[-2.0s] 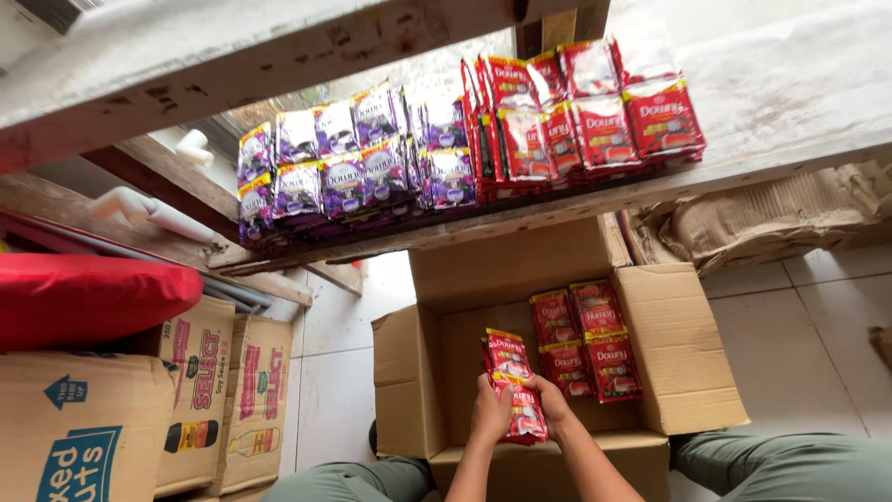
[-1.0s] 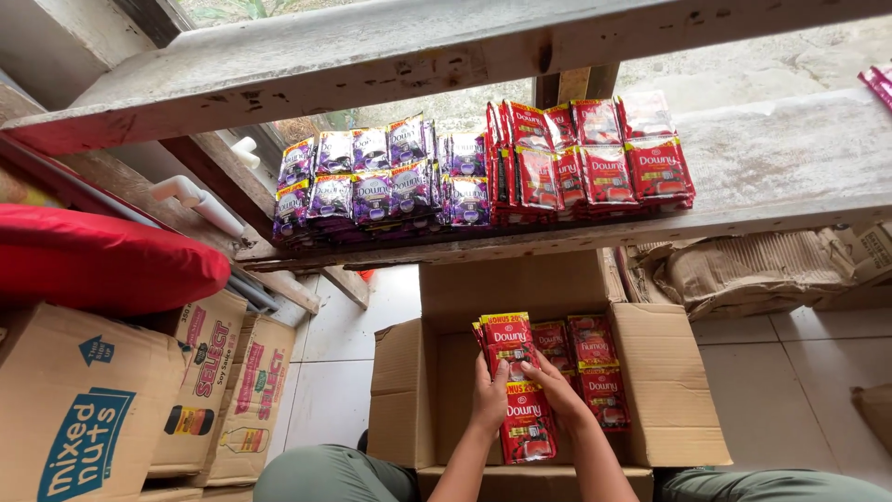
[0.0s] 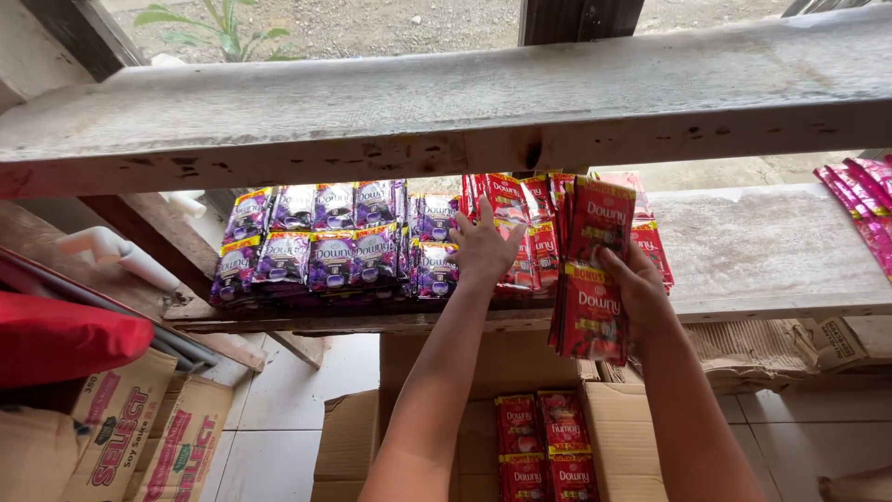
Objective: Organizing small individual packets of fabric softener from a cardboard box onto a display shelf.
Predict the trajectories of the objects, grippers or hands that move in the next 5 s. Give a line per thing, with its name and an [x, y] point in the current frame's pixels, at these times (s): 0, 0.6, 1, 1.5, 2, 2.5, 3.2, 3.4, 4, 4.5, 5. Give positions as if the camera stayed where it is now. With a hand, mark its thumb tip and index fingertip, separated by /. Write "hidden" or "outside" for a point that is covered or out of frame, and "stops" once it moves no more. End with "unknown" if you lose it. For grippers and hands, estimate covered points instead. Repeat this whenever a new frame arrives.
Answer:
bunch of red Downy sachets: [595, 271] [567, 235] [545, 228] [539, 229] [541, 228] [540, 226] [537, 224] [550, 233] stops
small stack of red Downy sachets: [477, 216] [472, 234] [470, 234] [467, 234] [489, 233] [487, 228] [486, 227] [499, 235] stops
left hand: [522, 228]/[481, 195] [477, 227]/[459, 203] [468, 228]/[456, 209] [463, 228]/[455, 209] [473, 210]/[451, 207] [463, 223]/[456, 207] [467, 218]/[455, 211] [465, 225]/[450, 222] [525, 425]/[534, 427] [508, 485]/[511, 477] [509, 496]/[515, 489]
right hand: [605, 251]/[598, 234] [571, 206]/[567, 198] [546, 200]/[544, 194] [545, 201]/[545, 189] [549, 193]/[543, 173] [552, 220]/[555, 195] [562, 218]/[565, 192] [576, 226]/[577, 199] [601, 444]/[597, 427] [532, 500]/[546, 475] outside/[540, 485]

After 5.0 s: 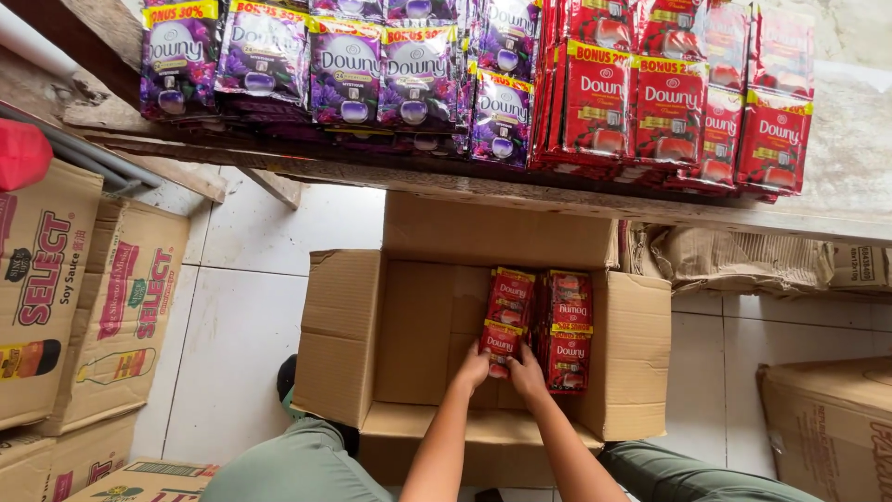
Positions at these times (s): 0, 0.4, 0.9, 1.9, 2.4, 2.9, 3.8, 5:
bunch of red Downy sachets: [505, 322] [471, 324] [466, 333] [437, 329] [455, 341] [480, 362] [554, 346] [712, 68]
left hand: [489, 344]/[494, 338] [469, 357]/[470, 348] [451, 345]/[458, 344] [426, 347]/[435, 345] [444, 359]/[450, 355] [471, 378]/[463, 364] [548, 382]/[531, 334] [681, 163]/[649, 133]
right hand: [510, 356]/[522, 338] [493, 357]/[508, 334] [476, 356]/[489, 349] [475, 364]/[478, 342] [487, 346]/[485, 342] [490, 353]/[487, 349] [563, 330]/[557, 298] [715, 29]/outside

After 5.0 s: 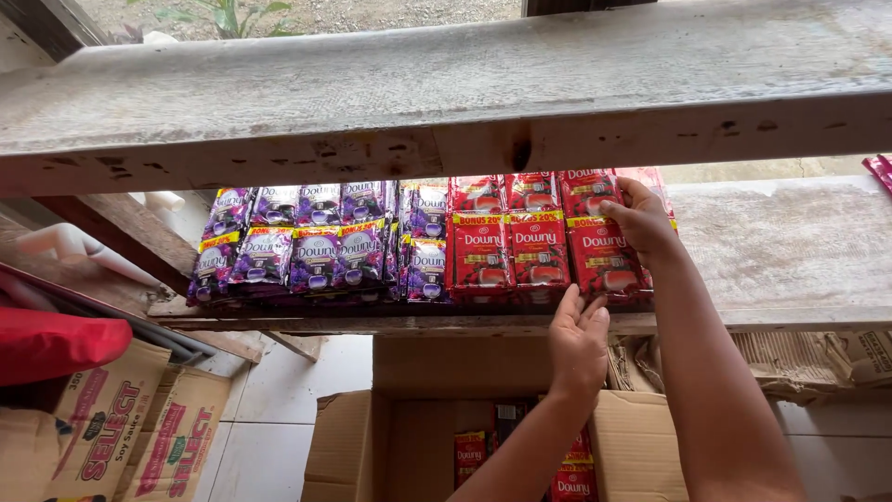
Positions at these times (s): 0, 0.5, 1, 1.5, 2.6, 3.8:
bunch of red Downy sachets: [598, 233] [589, 226] [589, 228] [587, 254] stops
bunch of red Downy sachets: [491, 439] [491, 439] [491, 439] [491, 439] [493, 501] outside
left hand: [602, 310]/[575, 286] [613, 315]/[575, 286] [615, 313]/[576, 284] [550, 366]/[544, 340] outside outside
right hand: [601, 202]/[603, 181] [591, 201]/[607, 173] [589, 204]/[607, 175] [598, 274]/[606, 252] outside/[544, 501] outside/[525, 481]

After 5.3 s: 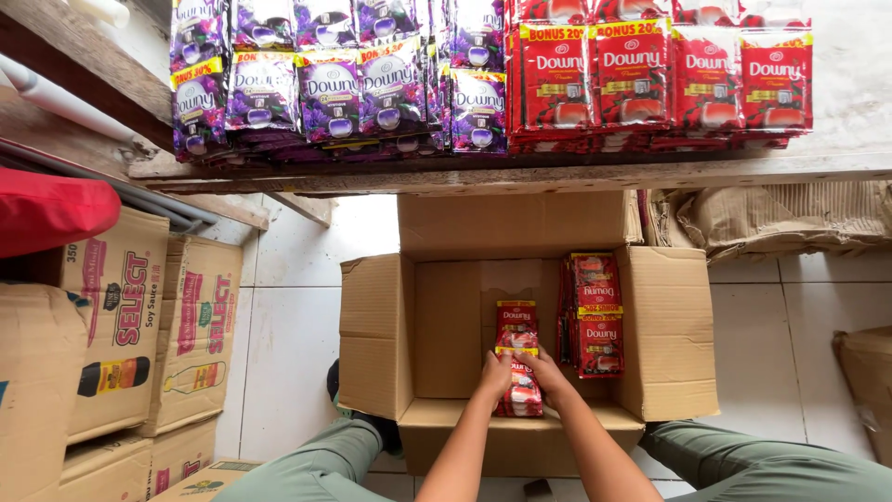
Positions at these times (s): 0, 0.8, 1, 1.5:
bunch of red Downy sachets: [517, 357] [510, 350] [517, 359] [632, 340]
left hand: [511, 347]/[488, 344] [506, 351]/[480, 330] [517, 354]/[484, 326] [606, 359]/[562, 297]
right hand: [519, 350]/[516, 345] [517, 331]/[506, 331] [516, 321]/[499, 330] [612, 288]/[592, 253]

